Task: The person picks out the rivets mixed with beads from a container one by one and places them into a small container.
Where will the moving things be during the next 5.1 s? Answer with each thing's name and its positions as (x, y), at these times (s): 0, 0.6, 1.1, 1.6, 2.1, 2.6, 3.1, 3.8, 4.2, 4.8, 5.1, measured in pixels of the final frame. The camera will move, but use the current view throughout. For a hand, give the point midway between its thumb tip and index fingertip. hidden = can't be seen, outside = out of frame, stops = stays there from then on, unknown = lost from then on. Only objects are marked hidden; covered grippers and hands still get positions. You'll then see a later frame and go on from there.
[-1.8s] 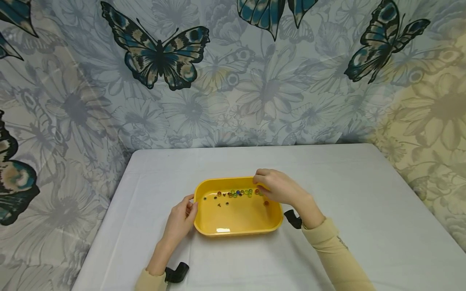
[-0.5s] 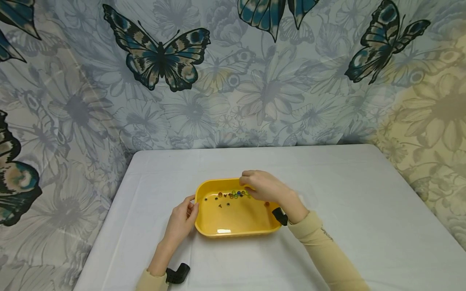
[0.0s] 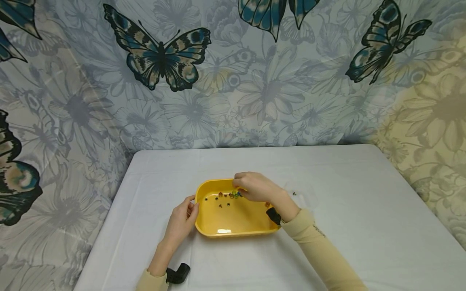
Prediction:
right hand: (243, 192) (237, 194) (234, 196) (230, 198) (230, 201) (232, 204) (234, 206) stops

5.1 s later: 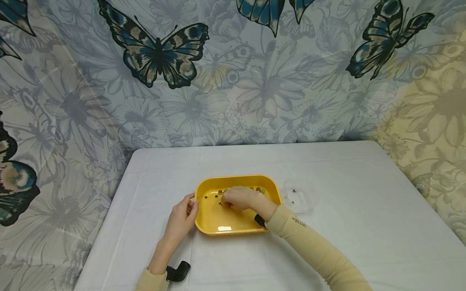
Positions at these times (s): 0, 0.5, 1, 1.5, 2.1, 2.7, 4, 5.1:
right hand: (235, 205) (235, 204) (233, 203) (233, 202) (234, 200) (239, 197) (263, 184) (284, 182)

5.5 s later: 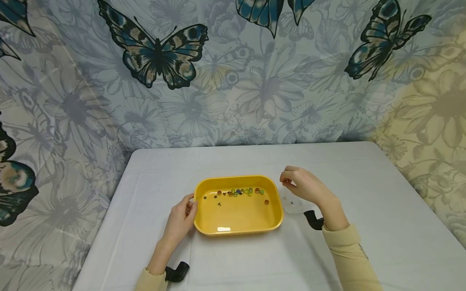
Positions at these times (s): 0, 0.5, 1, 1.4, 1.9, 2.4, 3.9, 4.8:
small dark metal rivet: (285, 181) (292, 187) (294, 190) stops
right hand: (290, 186) (297, 190) (300, 193) (300, 194) (299, 192) (294, 188) (271, 185) (257, 187)

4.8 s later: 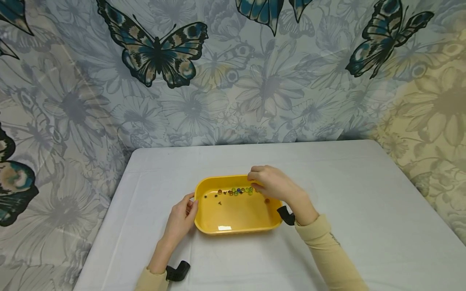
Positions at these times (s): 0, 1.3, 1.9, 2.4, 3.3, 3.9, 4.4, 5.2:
right hand: (257, 186) (238, 193) (229, 194) (228, 197) (224, 202) stops

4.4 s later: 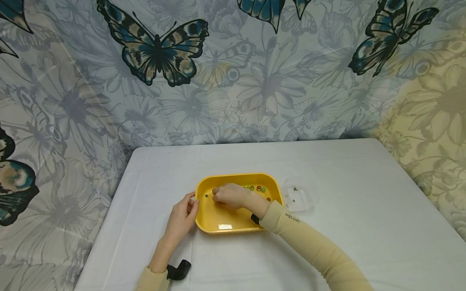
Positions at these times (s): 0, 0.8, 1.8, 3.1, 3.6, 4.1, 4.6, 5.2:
right hand: (224, 204) (227, 204) (230, 203) (232, 202) (232, 202) (230, 202) (229, 199) (231, 195)

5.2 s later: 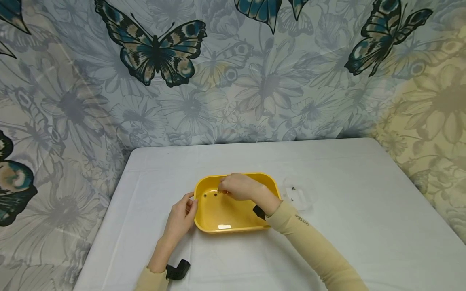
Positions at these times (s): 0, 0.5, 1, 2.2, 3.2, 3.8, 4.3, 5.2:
small dark metal rivet: hidden hidden hidden (271, 176) (292, 182) (293, 195) stops
right hand: (229, 194) (239, 191) (250, 183) (276, 181) (296, 186) (299, 189) (298, 187) (285, 178)

